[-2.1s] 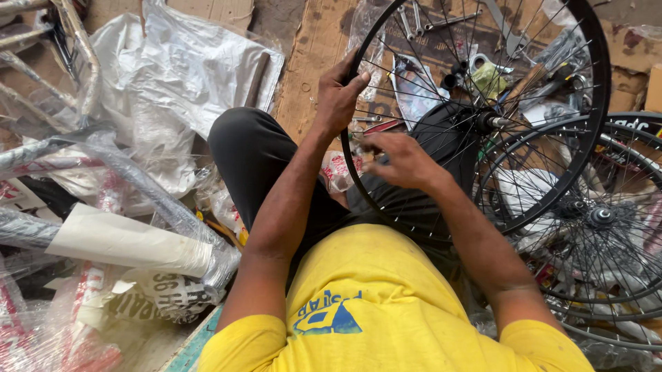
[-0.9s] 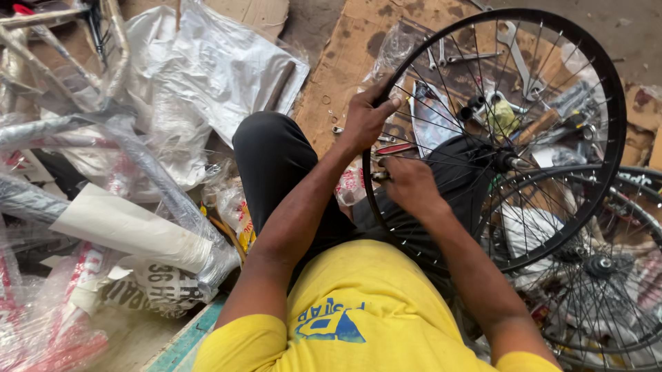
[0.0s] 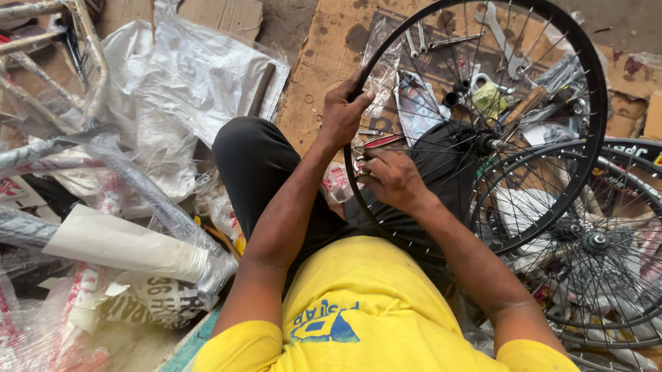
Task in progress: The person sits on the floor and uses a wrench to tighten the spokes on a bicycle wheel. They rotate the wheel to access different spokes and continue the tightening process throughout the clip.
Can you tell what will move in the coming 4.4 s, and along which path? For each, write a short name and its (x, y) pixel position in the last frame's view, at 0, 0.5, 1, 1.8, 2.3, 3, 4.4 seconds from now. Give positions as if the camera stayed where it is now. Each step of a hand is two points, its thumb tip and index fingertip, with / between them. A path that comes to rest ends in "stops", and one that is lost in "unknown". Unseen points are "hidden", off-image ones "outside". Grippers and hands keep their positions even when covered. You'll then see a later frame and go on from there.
small round metal spoke wrench: (361, 166) (365, 159) (367, 159) (364, 155) (364, 158) (381, 170) (373, 157)
left hand: (372, 94)/(367, 66) (369, 86)/(365, 62) (346, 77)/(363, 88) (357, 78)/(365, 90) (363, 78)/(364, 74) (376, 81)/(372, 74) (367, 88)/(368, 93)
right hand: (362, 180)/(364, 165) (362, 165)/(373, 156) (361, 157)/(370, 150) (368, 160)/(364, 151) (365, 169)/(365, 147) (377, 181)/(385, 172) (370, 171)/(375, 152)

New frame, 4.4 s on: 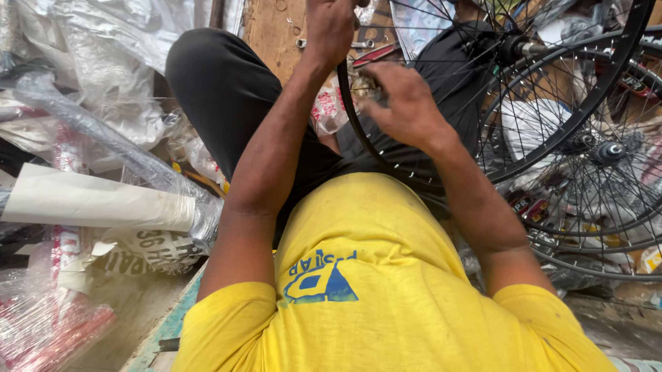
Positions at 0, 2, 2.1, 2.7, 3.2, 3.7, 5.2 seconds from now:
right hand: (361, 107)/(367, 82) (381, 94)/(368, 86) (384, 87)/(366, 77) (364, 98)/(374, 85) (355, 100)/(366, 86) (362, 96)/(369, 88) (363, 105)/(367, 82)

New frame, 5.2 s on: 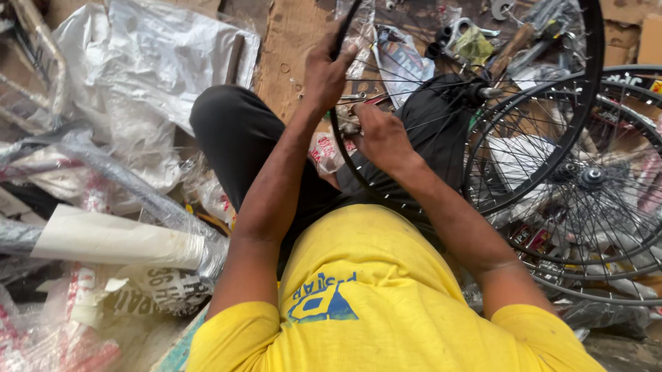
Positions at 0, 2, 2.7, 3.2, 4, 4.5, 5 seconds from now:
small round metal spoke wrench: (350, 126) (351, 114) (358, 119) (351, 130) (350, 137) (350, 136) (368, 104)
right hand: (353, 140)/(356, 121) (344, 119)/(357, 111) (359, 120)/(362, 114) (354, 142)/(355, 133) (357, 147)/(352, 128) (358, 145)/(354, 128) (375, 113)/(374, 108)

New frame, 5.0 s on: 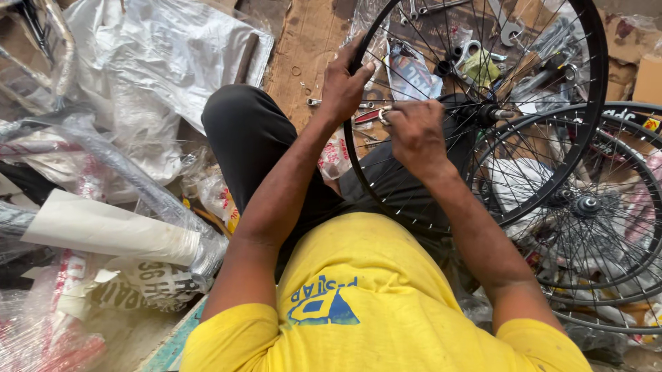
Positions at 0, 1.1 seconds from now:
small round metal spoke wrench: (384, 116) (360, 128)
right hand: (390, 125)/(390, 120) (369, 136)/(373, 129)

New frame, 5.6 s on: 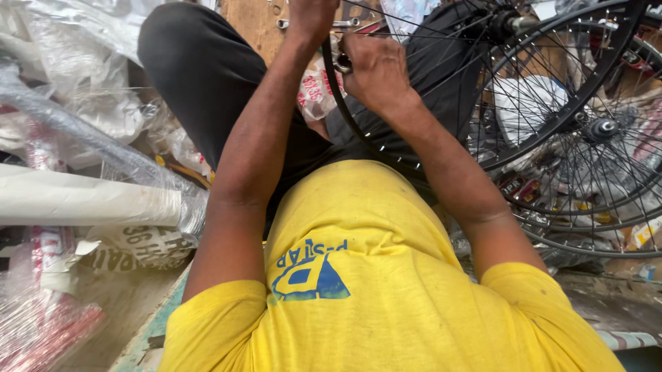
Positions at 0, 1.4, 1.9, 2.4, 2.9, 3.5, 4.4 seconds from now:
black spoked bicycle wheel: hidden hidden (479, 14) (481, 16) (488, 24) (482, 24) (476, 29)
small round metal spoke wrench: (342, 60) (346, 88) (347, 83) (354, 92) stops
right hand: (354, 68)/(353, 52) (348, 94)/(344, 75) (349, 92)/(343, 73) (359, 105)/(360, 93) (357, 103)/(357, 87) (363, 93)/(349, 81) (357, 95)/(352, 84)

